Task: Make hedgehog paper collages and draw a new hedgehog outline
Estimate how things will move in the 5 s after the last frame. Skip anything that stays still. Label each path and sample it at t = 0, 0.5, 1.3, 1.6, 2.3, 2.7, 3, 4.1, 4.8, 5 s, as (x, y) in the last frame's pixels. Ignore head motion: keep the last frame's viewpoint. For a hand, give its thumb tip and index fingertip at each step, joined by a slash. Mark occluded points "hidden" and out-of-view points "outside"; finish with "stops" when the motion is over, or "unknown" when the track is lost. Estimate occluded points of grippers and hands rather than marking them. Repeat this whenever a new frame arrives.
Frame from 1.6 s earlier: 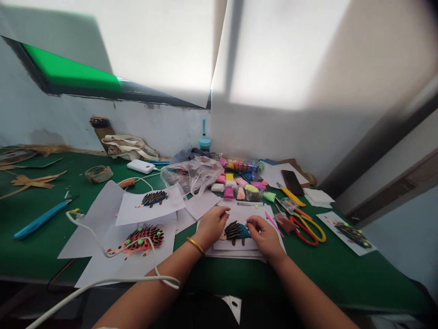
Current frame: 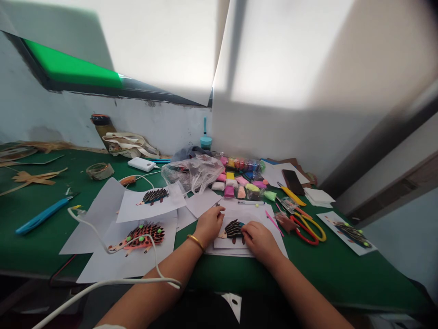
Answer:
black sunflower seed: hidden hidden (226, 214) (238, 222) (245, 213) (242, 218) (241, 220) stops
left hand: (222, 215)/(225, 210) (222, 215)/(225, 210) (225, 214)/(228, 211) (237, 221)/(237, 221) (239, 235)/(234, 210) (238, 255)/(238, 215) (243, 245)/(237, 215) (242, 247)/(239, 220) stops
right hand: (246, 232)/(241, 235) (247, 232)/(245, 235) (250, 227)/(245, 227) (241, 227)/(239, 219) (248, 211)/(246, 209) (246, 218)/(242, 218) (246, 219)/(241, 219) (243, 220)/(238, 222) stops

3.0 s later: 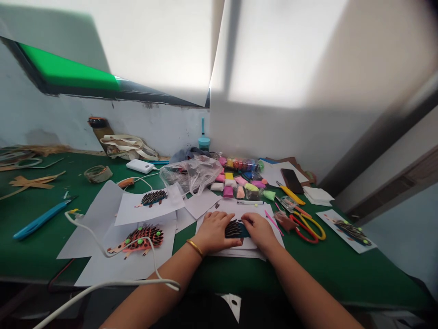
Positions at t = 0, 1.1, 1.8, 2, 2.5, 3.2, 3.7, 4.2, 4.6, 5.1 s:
black sunflower seed: (217, 206) (217, 206) (217, 206) (217, 206) (220, 203) (242, 215) (243, 219) (241, 223) stops
left hand: (242, 245)/(236, 216) (242, 247)/(238, 220) (242, 248)/(237, 220) (242, 248)/(238, 220) (220, 209)/(221, 208) (241, 212)/(241, 214) (242, 234)/(239, 211) (240, 251)/(238, 215) (241, 251)/(238, 218) (244, 245)/(239, 218)

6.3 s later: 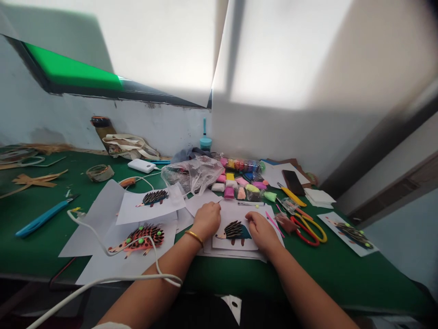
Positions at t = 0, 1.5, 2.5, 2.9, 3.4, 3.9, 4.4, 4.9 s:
black sunflower seed: hidden (233, 206) (248, 225) (243, 225) (242, 227) hidden hidden hidden
black sunflower seed: hidden hidden hidden hidden hidden (233, 215) (246, 219) (245, 219)
left hand: (218, 212)/(220, 211) (231, 206)/(233, 207) (222, 212)/(226, 206) (223, 213)/(226, 206) (223, 214)/(227, 206) (232, 215)/(235, 204) (233, 214)/(236, 207) (231, 252)/(233, 214)
right hand: (253, 222)/(246, 217) (249, 218)/(245, 212) (249, 225)/(246, 228) (247, 225)/(244, 227) (246, 225)/(243, 227) (245, 224)/(243, 219) (249, 219)/(247, 219) (249, 217)/(248, 220)

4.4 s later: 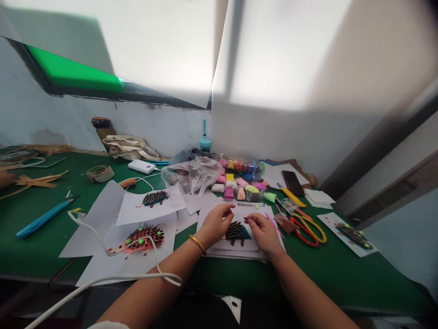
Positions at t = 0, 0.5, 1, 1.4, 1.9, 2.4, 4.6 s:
black sunflower seed: (246, 219) (245, 220) (245, 227) (244, 228) (242, 227) (243, 228) hidden
left hand: (232, 215)/(236, 207) (231, 252)/(233, 215) stops
right hand: (248, 219)/(246, 220) (248, 217)/(247, 220) (249, 227)/(247, 230) (247, 228)/(244, 230) (245, 228)/(242, 230) (246, 228)/(242, 230) (251, 220)/(248, 221)

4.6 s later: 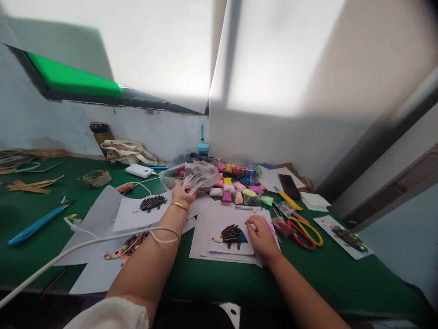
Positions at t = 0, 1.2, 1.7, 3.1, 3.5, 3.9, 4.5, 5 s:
black sunflower seed: hidden (239, 224) (247, 229) (242, 234) (241, 235) (242, 237) hidden hidden
right hand: (250, 224)/(246, 225) (244, 222)/(242, 226) (250, 223)/(246, 223) (245, 235)/(242, 237) (245, 236)/(242, 238) (245, 237)/(241, 237) (236, 224)/(232, 221) (238, 219)/(236, 222)

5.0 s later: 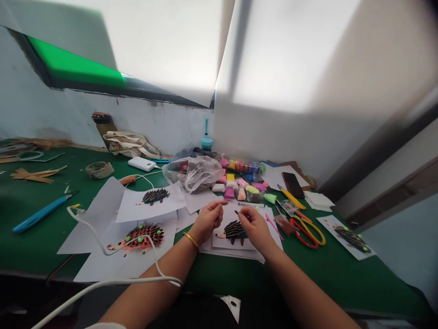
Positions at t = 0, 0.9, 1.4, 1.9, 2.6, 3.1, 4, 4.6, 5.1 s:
black sunflower seed: (237, 212) (247, 231) (245, 232) hidden hidden hidden hidden hidden hidden
black sunflower seed: hidden hidden hidden hidden (234, 220) (247, 218) (243, 222) (247, 219) (243, 222)
left hand: (223, 205)/(227, 204) (217, 200)/(217, 204) (217, 201)/(217, 204) (216, 202)/(217, 202) (234, 217)/(239, 209) (219, 202)/(218, 204) stops
right hand: (241, 215)/(239, 218) (249, 234)/(247, 236) (248, 234)/(245, 237) (250, 231)/(249, 231) (235, 220)/(234, 221) (250, 220)/(246, 216) (247, 224)/(241, 224) (249, 222)/(244, 220) (247, 222)/(243, 224)

